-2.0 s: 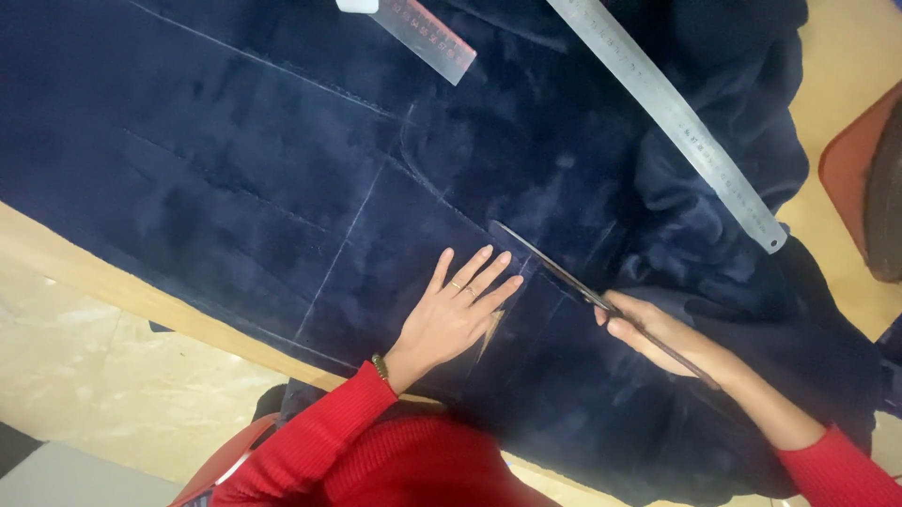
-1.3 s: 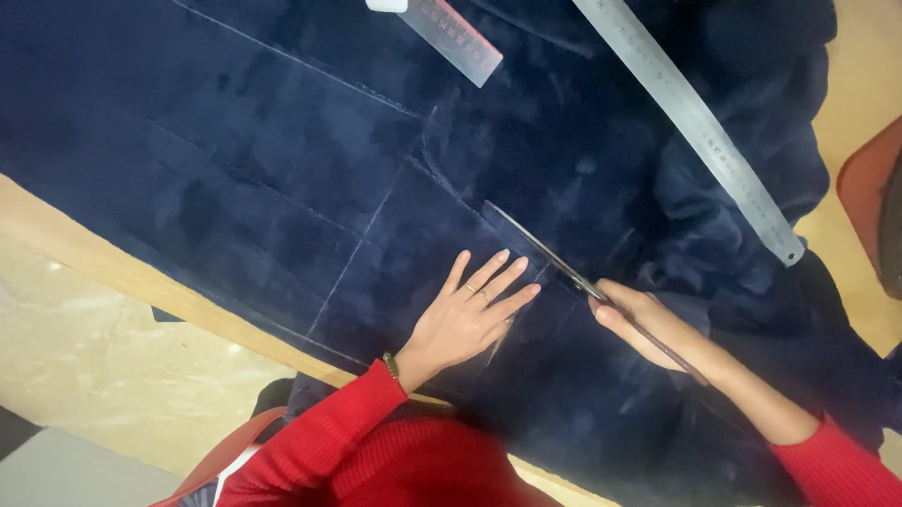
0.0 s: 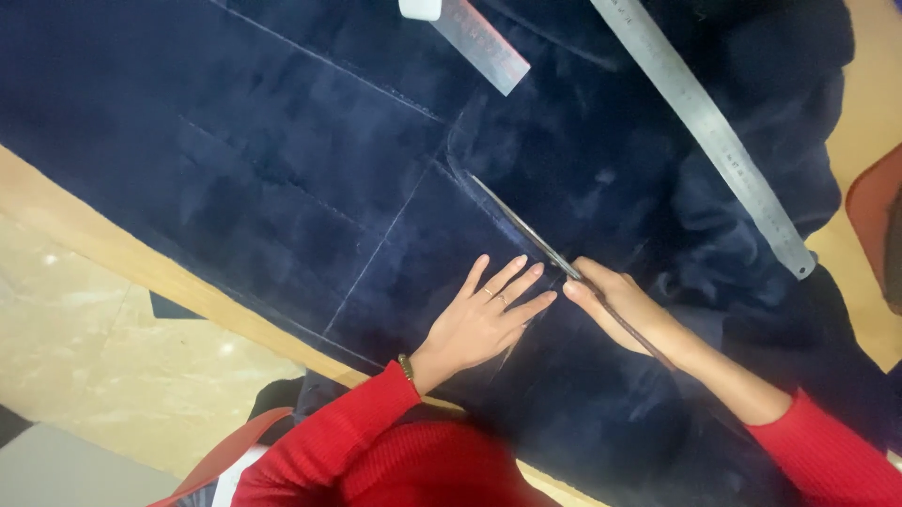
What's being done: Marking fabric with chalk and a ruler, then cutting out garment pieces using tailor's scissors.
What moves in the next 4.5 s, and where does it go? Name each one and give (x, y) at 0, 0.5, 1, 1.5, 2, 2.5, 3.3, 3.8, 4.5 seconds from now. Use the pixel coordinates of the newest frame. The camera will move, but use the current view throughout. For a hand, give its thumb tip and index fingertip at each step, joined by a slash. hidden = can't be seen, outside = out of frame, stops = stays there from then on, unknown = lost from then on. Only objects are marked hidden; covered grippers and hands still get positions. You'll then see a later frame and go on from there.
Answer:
tailor's scissors: (569, 270) (563, 273) (549, 273) (540, 278) (523, 280) (493, 278) (453, 266) (449, 271) (473, 288)
left hand: (525, 316)/(558, 295) (540, 329)/(557, 288) (540, 336)/(554, 287) (528, 347)/(550, 292) (524, 351)/(544, 295) (488, 357)/(516, 303) (484, 339)/(522, 311) (484, 337)/(526, 294) (480, 348)/(516, 304)
right hand: (563, 285)/(563, 294) (557, 291)/(558, 296) (541, 285)/(542, 297) (523, 293)/(531, 299) (514, 286)/(511, 302) (479, 282)/(478, 291) (434, 271)/(439, 268) (433, 285)/(448, 278) (472, 329)/(472, 316)

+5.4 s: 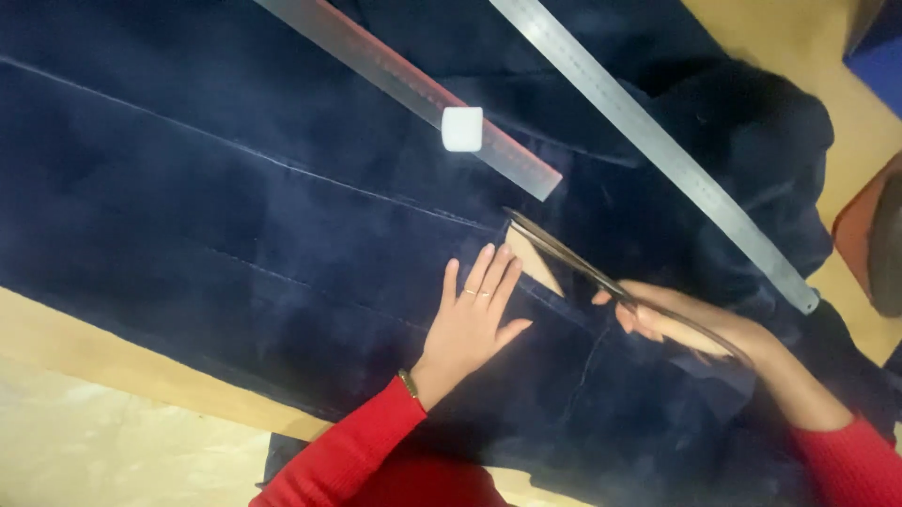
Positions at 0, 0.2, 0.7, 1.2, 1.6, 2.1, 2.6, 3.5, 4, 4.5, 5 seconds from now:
tailor's scissors: (613, 287) (613, 269) (597, 246) (586, 245) (565, 237) (557, 234) (554, 234) (532, 226) (518, 224) (486, 214) (448, 201)
left hand: (534, 324)/(521, 263) (535, 326)/(524, 262) (538, 327)/(526, 262) (538, 328)/(527, 264) (539, 329)/(526, 262) (538, 327)/(525, 262) (534, 333)/(521, 267) (510, 321)/(498, 251) stops
right hand: (628, 310)/(593, 309) (618, 296)/(591, 285) (608, 288)/(584, 261) (598, 273)/(591, 273) (572, 269)/(554, 258) (562, 261)/(565, 262) (554, 262)/(565, 262) (531, 254)/(525, 236) (511, 246)/(514, 235) (476, 234)/(480, 227) (436, 225)/(452, 225)

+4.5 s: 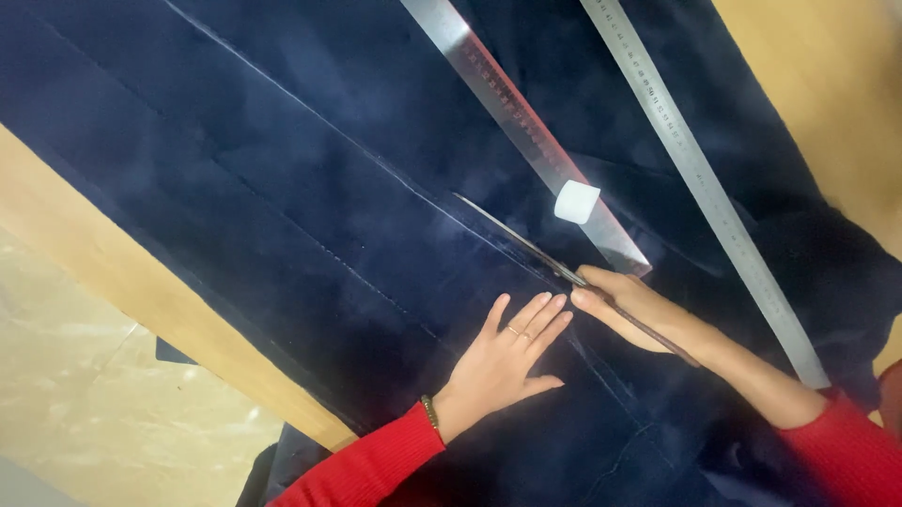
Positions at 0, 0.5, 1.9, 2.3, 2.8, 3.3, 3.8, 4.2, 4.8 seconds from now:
tailor's scissors: (574, 279) (546, 259) (466, 200) (460, 198) (429, 168) (400, 148) (369, 126) (353, 117) (313, 84)
left hand: (563, 385)/(572, 316) (563, 384)/(568, 316) (564, 391)/(565, 320) (541, 396)/(558, 341) (369, 255)/(338, 181) (317, 212)/(260, 135) stops
right hand: (564, 296)/(559, 288) (534, 279)/(539, 280) (455, 220)/(477, 236) (456, 215)/(480, 236) (415, 180)/(434, 201) (381, 156)/(406, 178) (362, 151)/(385, 170) (349, 134)/(374, 161) (307, 99)/(339, 126)

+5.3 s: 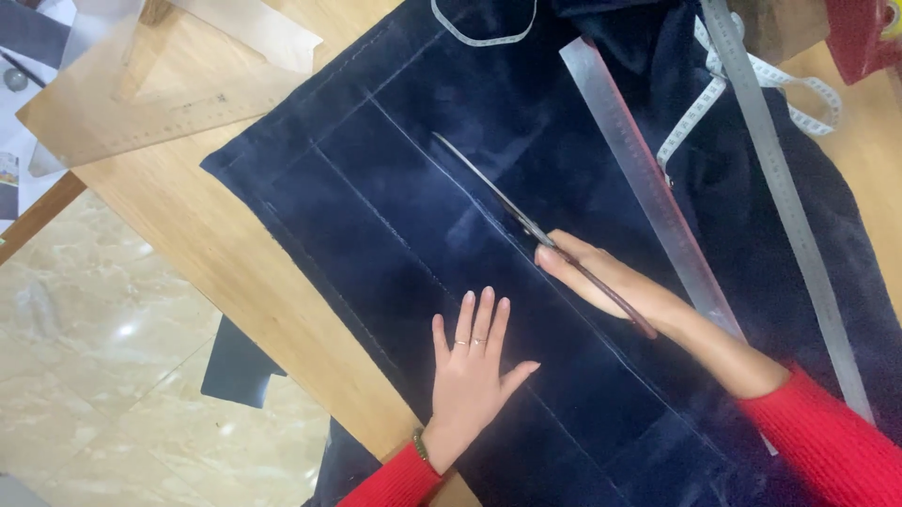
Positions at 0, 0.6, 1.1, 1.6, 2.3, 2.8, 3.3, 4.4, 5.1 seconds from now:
tailor's scissors: (538, 234) (522, 210) (504, 195) (493, 183) (480, 173) (452, 155) (441, 143) (499, 491) (265, 475)
left hand: (541, 359)/(506, 298) (542, 361)/(506, 298) (541, 359)/(507, 297) (542, 358)/(508, 297) (546, 352)/(511, 292) (546, 352)/(511, 292) (546, 353)/(511, 292) (355, 462)/(342, 424) (212, 178)/(204, 127)
right hand: (537, 254)/(549, 274) (518, 229)/(543, 248) (500, 214)/(527, 242) (485, 197)/(513, 227) (472, 189)/(495, 221) (447, 165)/(469, 205) (437, 158)/(457, 196) outside/(493, 505) (267, 496)/(247, 468)

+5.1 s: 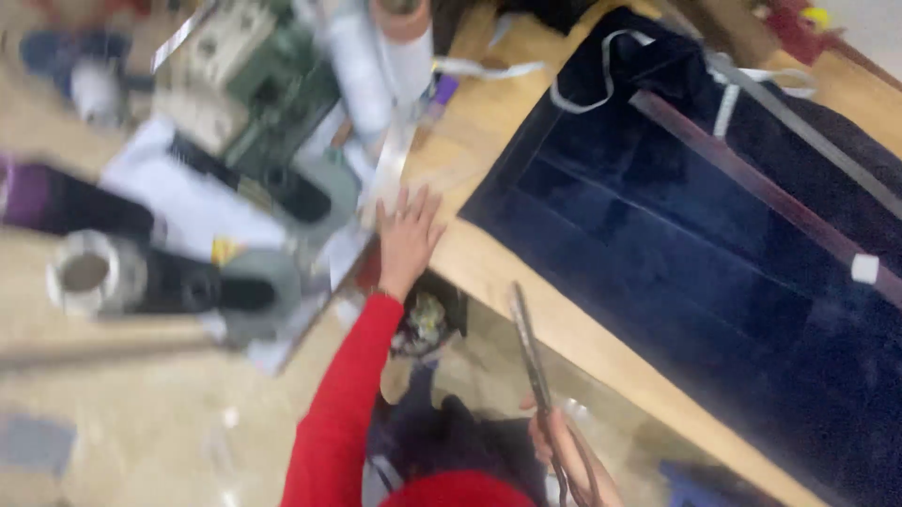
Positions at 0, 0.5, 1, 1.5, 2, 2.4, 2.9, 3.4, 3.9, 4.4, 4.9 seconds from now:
tailor's scissors: (543, 401) (476, 348) (446, 292) (437, 271) (435, 258) (435, 260) (451, 228) (452, 225) (467, 206) (471, 200) (475, 195)
clear plastic set square: (416, 176) (426, 159) (429, 152) stops
left hand: (442, 225)/(437, 195) (450, 200)/(448, 184) (469, 203)/(464, 211) (466, 210)/(460, 213) (461, 207)/(459, 215) (463, 207)/(461, 214) (460, 204)/(461, 213) (456, 208)/(457, 216) (452, 206)/(452, 212) stops
right hand: (556, 407)/(523, 408) (488, 347)/(453, 354) (457, 291)/(423, 295) (441, 270)/(414, 278) (436, 254)/(409, 262) (437, 260)/(410, 276) (454, 225)/(425, 243) (457, 223)/(426, 242) (474, 198)/(441, 219) (477, 192)/(448, 217) (482, 189)/(456, 214)

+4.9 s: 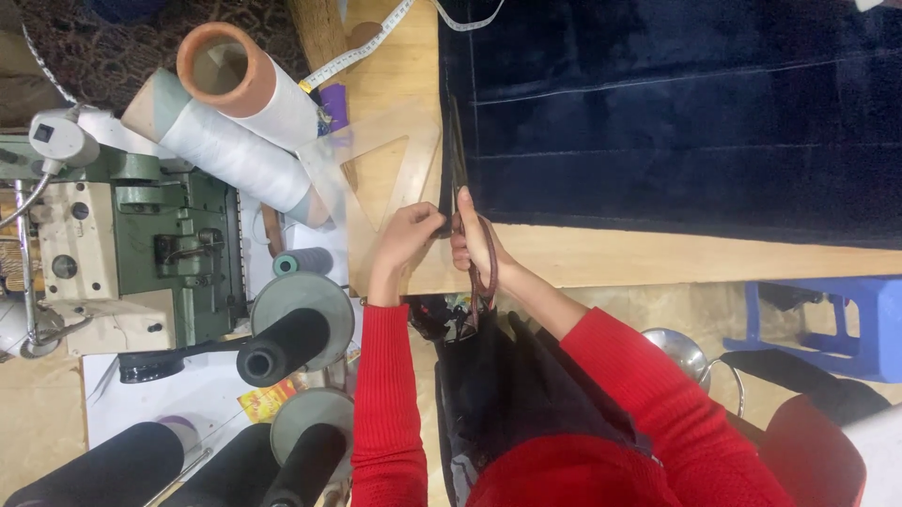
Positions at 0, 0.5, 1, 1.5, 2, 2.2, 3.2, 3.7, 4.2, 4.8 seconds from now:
tailor's scissors: (461, 197) (462, 188) (465, 201) (473, 207) (516, 229) (570, 269) (803, 297) (835, 281) (835, 274) outside
chalk-marked navy fabric panel: (719, 146) (719, 146) (719, 146) (719, 146) (719, 146) (719, 146) hidden hidden outside outside
narrow navy fabric strip: (447, 169) (446, 171) (450, 180) (456, 184) (452, 272) (453, 309) hidden hidden hidden hidden
left hand: (440, 223)/(444, 229) (440, 224)/(445, 230) (444, 230)/(448, 236) (456, 240)/(458, 243) (463, 334)/(461, 336) (457, 348)/(455, 349) unknown
right hand: (465, 188)/(455, 227) (463, 178)/(452, 217) (466, 198)/(458, 231) (473, 198)/(466, 234) (524, 226)/(520, 269) (584, 279)/(566, 309) (816, 353)/(813, 337) (852, 321)/(838, 304) (847, 310)/(832, 295) outside

